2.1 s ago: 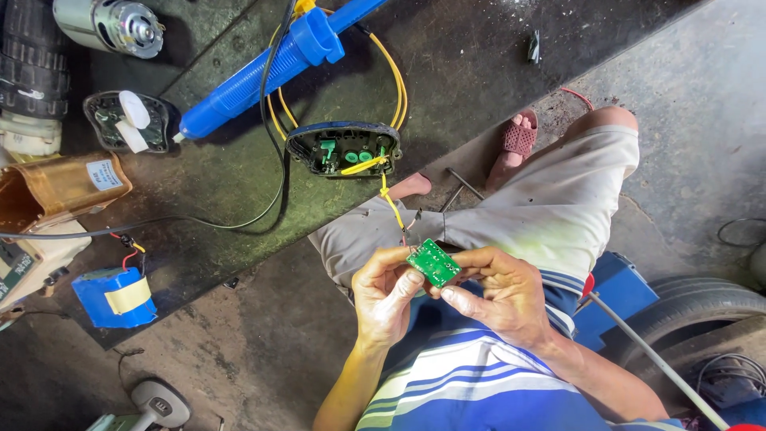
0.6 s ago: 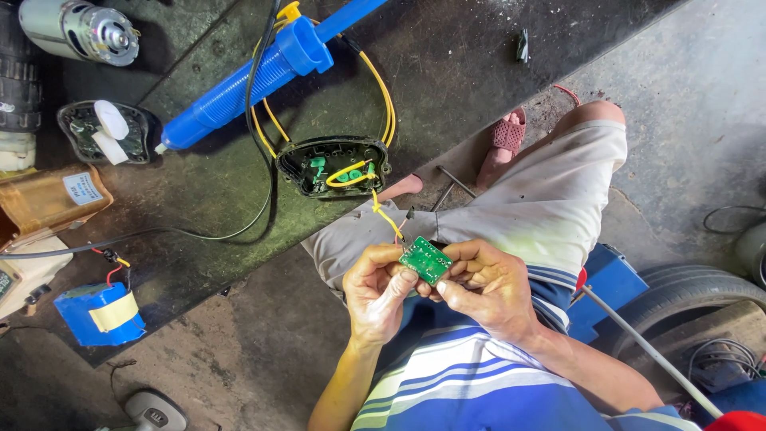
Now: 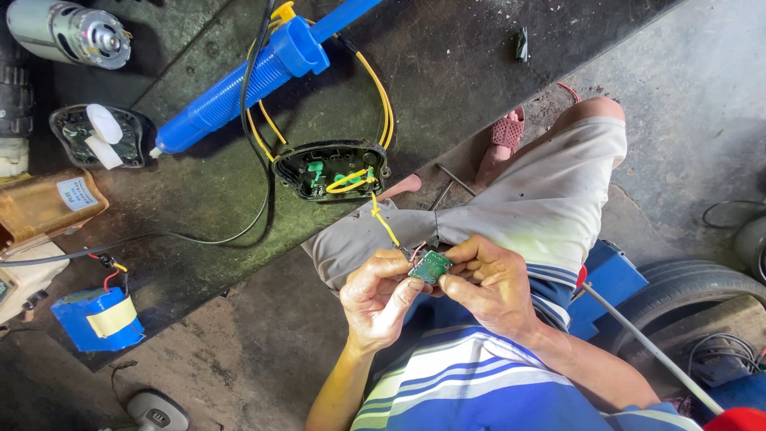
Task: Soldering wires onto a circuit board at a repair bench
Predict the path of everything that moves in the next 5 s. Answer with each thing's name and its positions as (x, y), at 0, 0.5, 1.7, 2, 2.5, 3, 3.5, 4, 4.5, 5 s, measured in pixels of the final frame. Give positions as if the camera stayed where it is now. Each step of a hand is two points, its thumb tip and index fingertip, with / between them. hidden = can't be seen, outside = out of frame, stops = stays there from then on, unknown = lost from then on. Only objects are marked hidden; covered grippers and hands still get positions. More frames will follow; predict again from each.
small green circuit board: (431, 267) (424, 261) (427, 260) (432, 244) (435, 247) (437, 248) (437, 247) (439, 251) (439, 257) (437, 259)
left hand: (421, 282)/(418, 263) (409, 274)/(408, 254) (410, 263)/(409, 246) (404, 264)/(401, 247) (416, 256)/(409, 239) (417, 256)/(412, 243) (417, 253)/(415, 242) (414, 253)/(413, 242) (414, 261)/(411, 243) (416, 262)/(412, 245)
right hand: (438, 281)/(440, 261) (437, 285)/(436, 265) (435, 272)/(439, 259) (451, 260)/(446, 258) (457, 263)/(450, 260) (459, 263)/(452, 263) (466, 260)/(454, 264) (461, 265)/(452, 265) (454, 272)/(452, 269) (455, 275)/(454, 268)

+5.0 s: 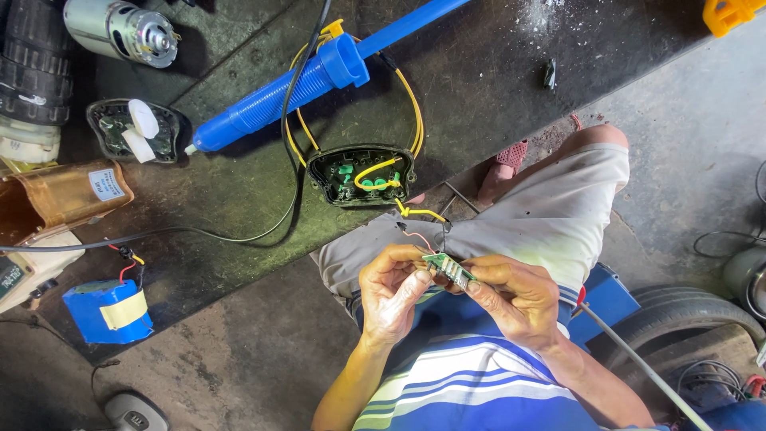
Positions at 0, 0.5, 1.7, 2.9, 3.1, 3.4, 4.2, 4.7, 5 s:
small green circuit board: (449, 269) (449, 264) (450, 261) (445, 190) (438, 167) (429, 153) (415, 144) stops
black plastic housing with yellow wires: (361, 175) (361, 175) (361, 175) (354, 172) (344, 150) (340, 147) (332, 145) stops
blue desoldering pump: (309, 79) (309, 79) (309, 79) (309, 79) (309, 79) (309, 79) (366, 62) (297, 50) (285, 62)
left hand: (428, 271)/(425, 254) (429, 269)/(426, 254) (438, 276)/(428, 256) (348, 206)/(290, 165) (343, 191)/(289, 149) (343, 182)/(299, 156) (401, 76)/(384, 51) outside (557, 97)/(575, 4)
right hand: (466, 285)/(465, 278) (464, 280)/(461, 278) (465, 270)/(461, 276) (478, 197)/(476, 191) (481, 163)/(476, 156) (473, 143)/(471, 133) (556, 79)/(566, 74) outside outside

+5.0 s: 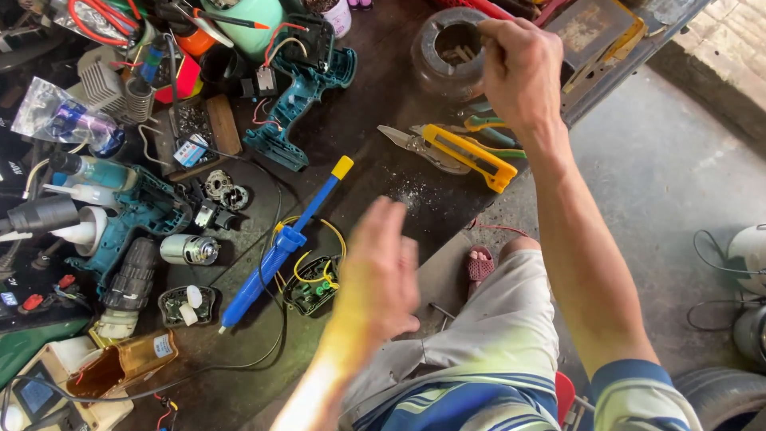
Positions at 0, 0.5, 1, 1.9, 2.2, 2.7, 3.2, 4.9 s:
small blue and white flux box: (190, 151) (190, 151) (190, 151) (190, 151) (190, 151) (190, 151) (182, 148) outside
left hand: (406, 240)/(398, 204) (455, 196)/(415, 162) (464, 221)/(449, 183) (472, 263)/(487, 226) (476, 256)/(467, 215) (459, 353)/(459, 332) (160, 158)/(154, 135) outside
right hand: (488, 48)/(475, 37) (499, 232)/(471, 217) (494, 217)/(467, 195) (488, 224)/(474, 200) (480, 225)/(471, 211) (501, 230)/(476, 214) (518, 237)/(523, 270) (96, 77)/(151, 56)

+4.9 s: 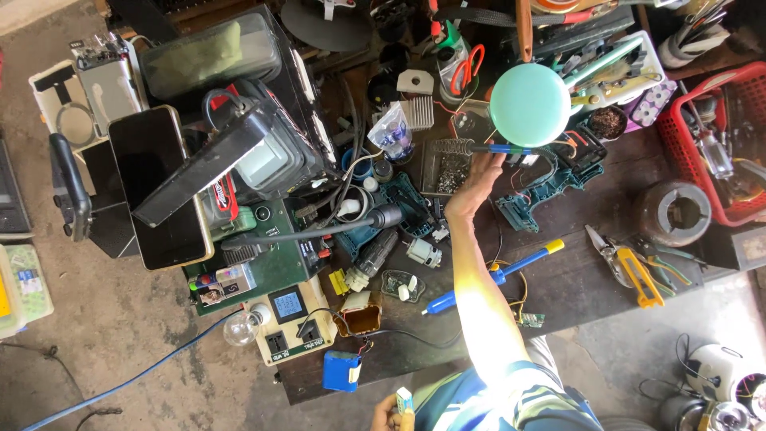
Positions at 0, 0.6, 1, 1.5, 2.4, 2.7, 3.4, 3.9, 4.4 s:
small blue and white flux box: (405, 401) (416, 285) (453, 180) (449, 182) stops
blue-handled soldering iron: (497, 148) (497, 148) (497, 148) (497, 148) (478, 339) outside (645, 369) (598, 318) (611, 324)
left hand: (409, 405)/(402, 394) (427, 301)/(423, 297) (458, 186)/(449, 177) (459, 191)/(449, 188) (489, 329)/(494, 341) outside (613, 393)/(624, 387) (510, 347)/(511, 343) (492, 344)/(493, 342)
right hand: (500, 172)/(508, 143) (499, 207)/(479, 181) (631, 309)/(607, 285) (627, 330)/(618, 316) (676, 346)/(665, 333) (668, 387)/(659, 375) (646, 381)/(624, 386) (604, 335)/(594, 335) (617, 331)/(622, 326)

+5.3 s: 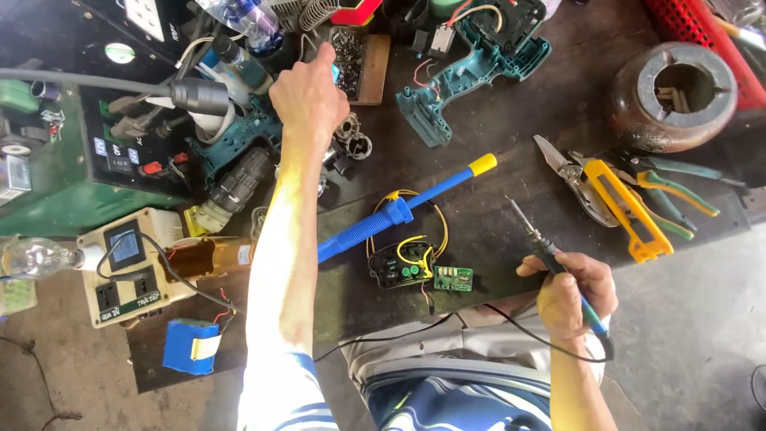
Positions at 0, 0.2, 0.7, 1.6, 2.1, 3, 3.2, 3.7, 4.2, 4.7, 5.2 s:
small blue and white flux box: (334, 74) (331, 78) (350, 298) (353, 253) (411, 209) (420, 217) stops
blue-handled soldering iron: (558, 267) (558, 267) (562, 267) (571, 261) (541, 282) (534, 306) (523, 311) (507, 304) (497, 303) stops
left hand: (332, 92)/(323, 52) (336, 91)/(325, 68) (357, 289)/(345, 296) (347, 254)/(341, 250) (418, 204)/(411, 190) (425, 213)/(421, 193) (424, 213)/(418, 201) (427, 215)/(423, 195) (428, 215)/(423, 193) (426, 213)/(420, 200) (426, 213)/(420, 200)
right hand: (566, 281)/(563, 262) (568, 280)/(563, 259) (570, 278)/(568, 260) (578, 276)/(574, 260) (532, 281)/(536, 273) (500, 299)/(519, 291) (483, 297)/(507, 296) (468, 290)/(489, 293) (464, 288)/(481, 293) (463, 294)/(482, 297) (466, 297)/(486, 297)

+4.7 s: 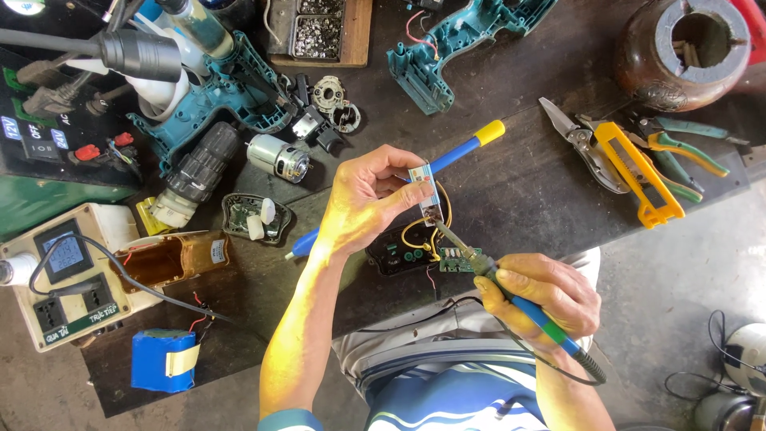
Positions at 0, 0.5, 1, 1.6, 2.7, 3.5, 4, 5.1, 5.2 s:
small blue and white flux box: (426, 194) (426, 195) (426, 195) (425, 195) (421, 195) (422, 196) (421, 194) (503, 187) (512, 187)
blue-handled soldering iron: (504, 285) (507, 286) (505, 284) (500, 281) (494, 283) (494, 282) (500, 283) (644, 256) (632, 251)
left hand: (433, 189)/(424, 175) (433, 189)/(424, 175) (433, 189)/(424, 175) (433, 189)/(425, 174) (430, 190)/(423, 174) (433, 191)/(424, 175) (434, 193)/(424, 173) (532, 185)/(519, 158) (532, 185)/(526, 161)
right hand: (480, 278)/(504, 280) (484, 280)/(508, 280) (481, 279)/(505, 278) (477, 279)/(501, 276) (469, 282)/(489, 275) (472, 278)/(493, 274) (475, 276)/(496, 274) (649, 249)/(644, 247) (641, 243)/(638, 244)

